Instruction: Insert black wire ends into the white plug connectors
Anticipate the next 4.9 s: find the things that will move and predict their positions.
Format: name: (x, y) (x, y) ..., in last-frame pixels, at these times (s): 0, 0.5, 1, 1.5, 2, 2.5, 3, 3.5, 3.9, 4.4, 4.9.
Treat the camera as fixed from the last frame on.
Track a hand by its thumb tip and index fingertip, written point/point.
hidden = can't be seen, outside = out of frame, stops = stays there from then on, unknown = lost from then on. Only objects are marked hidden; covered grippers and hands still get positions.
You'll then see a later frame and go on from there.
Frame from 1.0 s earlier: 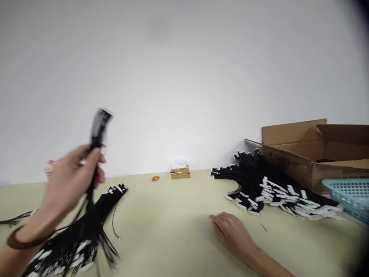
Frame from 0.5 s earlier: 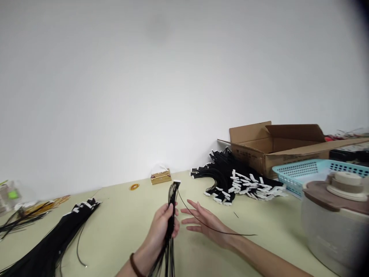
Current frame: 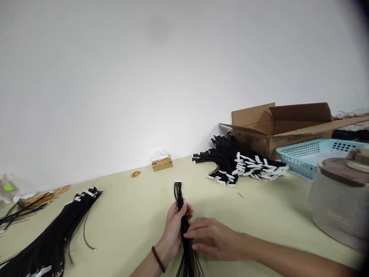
black wire harness with white plug connectors: (186, 235) (197, 238) (201, 247) (200, 248) (197, 246) (196, 244) (197, 245) (198, 247) (199, 248) (200, 247) (201, 244)
left hand: (187, 202)/(187, 204) (202, 213)/(202, 206) (189, 203)/(191, 201) (190, 205)/(190, 205) (189, 203)/(193, 202) (188, 202)/(193, 201) (189, 203)/(192, 204) (189, 205)/(191, 204) (190, 207)/(192, 206) (191, 208)/(191, 207) (190, 204)/(192, 200)
right hand: (196, 250)/(183, 240) (190, 188)/(195, 198) (190, 200)/(194, 211) (190, 205)/(191, 209) (189, 207)/(194, 201) (191, 202)/(190, 207) (191, 203)/(188, 207) (192, 202)/(190, 208) (194, 204)/(192, 210) (194, 208)/(191, 208) (193, 201)/(193, 203)

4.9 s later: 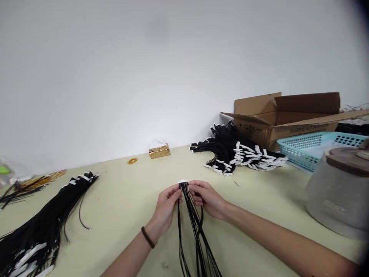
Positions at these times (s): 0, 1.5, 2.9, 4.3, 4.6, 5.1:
black wire harness with white plug connectors: (194, 227) (155, 203) (165, 208) (196, 216) (196, 220) (191, 223)
left hand: (184, 190)/(186, 186) (126, 173)/(125, 179) (150, 175)/(153, 186) (209, 223)/(204, 219) (195, 201)/(193, 213) (174, 185)/(170, 171)
right hand: (187, 187)/(188, 189) (189, 195)/(180, 185) (198, 174)/(199, 179) (196, 172)/(194, 175) (192, 180)/(191, 187) (185, 189)/(188, 198)

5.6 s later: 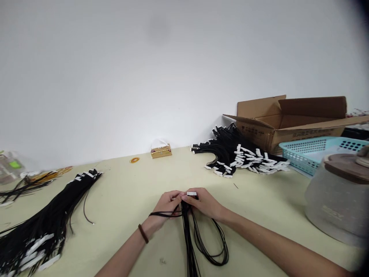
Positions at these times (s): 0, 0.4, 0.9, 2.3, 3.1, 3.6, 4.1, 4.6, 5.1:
black wire harness with white plug connectors: (189, 225) (187, 223) (187, 226) (182, 204) (182, 204) (180, 202) (184, 206) stops
left hand: (186, 193)/(187, 203) (184, 190)/(182, 200) (188, 195)/(185, 206) (174, 186)/(178, 191) (175, 186)/(178, 189) (173, 185)/(174, 188) (175, 187)/(179, 190) stops
right hand: (181, 196)/(187, 205) (187, 189)/(194, 203) (185, 198)/(194, 210) (197, 179)/(195, 165) (188, 196)/(180, 194) (224, 155)/(220, 156) (190, 195)/(189, 195) stops

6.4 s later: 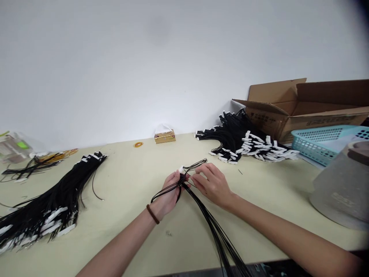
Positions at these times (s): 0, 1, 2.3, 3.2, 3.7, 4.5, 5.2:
left hand: (182, 170)/(187, 174) (189, 174)/(192, 179) (187, 174)/(186, 179) (179, 170)/(179, 173) stops
right hand: (195, 178)/(195, 180) (196, 179)/(194, 183) (192, 187)/(186, 187) unknown

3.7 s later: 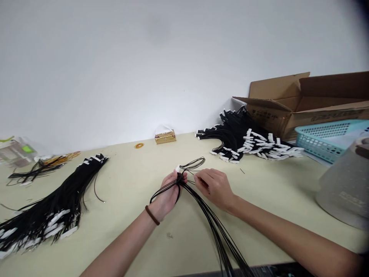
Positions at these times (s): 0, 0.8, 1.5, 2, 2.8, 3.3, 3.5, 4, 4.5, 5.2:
left hand: (179, 169)/(182, 172) (178, 168)/(180, 172) (177, 168)/(180, 172) (183, 170)/(188, 175) (184, 170)/(187, 178) (183, 170)/(185, 179) (184, 171)/(185, 180) (184, 170)/(187, 179) stops
right hand: (198, 176)/(198, 182) (230, 141)/(226, 136) (208, 159)/(207, 165) (195, 174)/(199, 186) (193, 177)/(195, 184) (192, 176)/(195, 182) (193, 176)/(195, 181) (194, 175)/(192, 177) (195, 177)/(188, 177) (194, 176)/(190, 179)

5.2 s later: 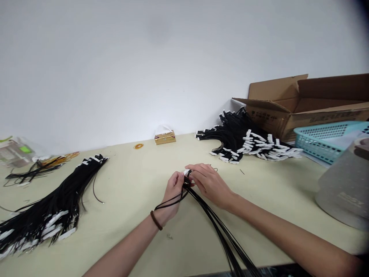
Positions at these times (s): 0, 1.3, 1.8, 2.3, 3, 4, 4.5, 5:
black wire harness with white plug connectors: (193, 192) (190, 189) (192, 191) (192, 192) (190, 190) (193, 192) (191, 191) (186, 187)
left hand: (186, 171)/(188, 179) (180, 170)/(185, 173) (186, 173)/(189, 177) (186, 173)/(189, 177) (182, 171)/(184, 175) (186, 173)/(189, 178) (184, 172)/(186, 175) (175, 166)/(179, 170)
right hand: (194, 177)/(190, 180) (199, 181)/(192, 185) (196, 182)/(193, 184) (194, 182)/(189, 184) (194, 183)/(187, 185) (195, 182)/(191, 184) (192, 182)/(186, 182) (197, 173)/(187, 172)

